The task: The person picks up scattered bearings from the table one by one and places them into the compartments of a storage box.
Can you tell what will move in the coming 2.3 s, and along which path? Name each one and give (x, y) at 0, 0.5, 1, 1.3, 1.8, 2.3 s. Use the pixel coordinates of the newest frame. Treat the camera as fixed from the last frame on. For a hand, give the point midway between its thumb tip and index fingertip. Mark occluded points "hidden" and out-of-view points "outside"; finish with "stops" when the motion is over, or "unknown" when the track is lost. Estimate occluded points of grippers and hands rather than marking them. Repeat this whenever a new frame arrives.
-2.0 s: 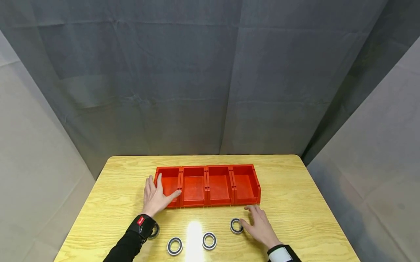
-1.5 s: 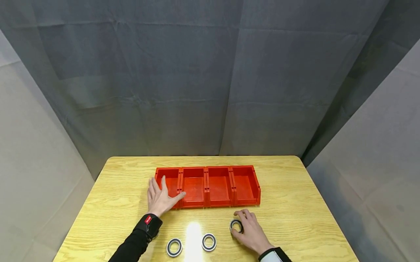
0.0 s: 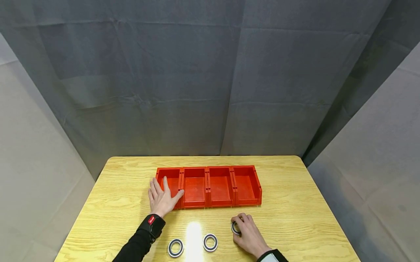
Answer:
metal ring bearing: (238, 228) (240, 219) (246, 207) (248, 199) (247, 190) (244, 189)
right hand: (235, 226) (237, 218) (242, 205) (245, 197) (244, 189) (242, 186)

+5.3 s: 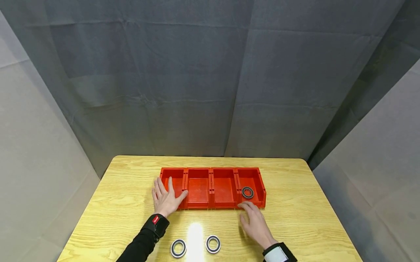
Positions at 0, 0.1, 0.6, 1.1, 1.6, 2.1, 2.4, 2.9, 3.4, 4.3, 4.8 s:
metal ring bearing: (213, 244) (213, 244) (213, 244) (213, 244) (213, 244) (213, 245) (213, 245) (213, 245) (213, 244) (216, 235) (225, 222)
right hand: (240, 209) (239, 212) (228, 228) (217, 240) (212, 244) (210, 246) (208, 246) (209, 246) (209, 246) (212, 237) (220, 223)

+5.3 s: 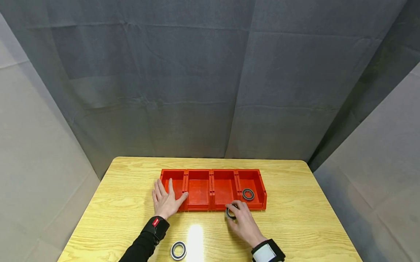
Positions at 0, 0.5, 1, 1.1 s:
metal ring bearing: (232, 211) (231, 201) (231, 188) (231, 187)
right hand: (228, 211) (226, 201) (227, 188) (226, 186)

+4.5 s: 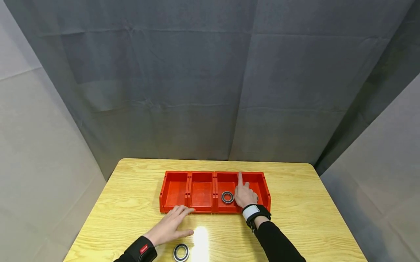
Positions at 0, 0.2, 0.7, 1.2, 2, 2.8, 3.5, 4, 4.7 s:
metal ring bearing: (181, 253) (181, 253) (181, 253) (181, 253) (182, 253) (182, 254) (183, 252) (184, 247) (186, 239)
left hand: (197, 218) (197, 234) (197, 254) (193, 258) (191, 258) (193, 259) (194, 257) (194, 250) (194, 241)

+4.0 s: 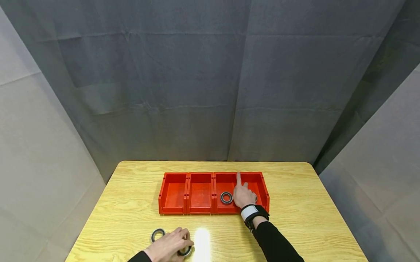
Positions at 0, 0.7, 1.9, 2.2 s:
metal ring bearing: (184, 248) (185, 240) (192, 207) (194, 200)
left hand: (193, 251) (193, 242) (198, 206) (201, 200)

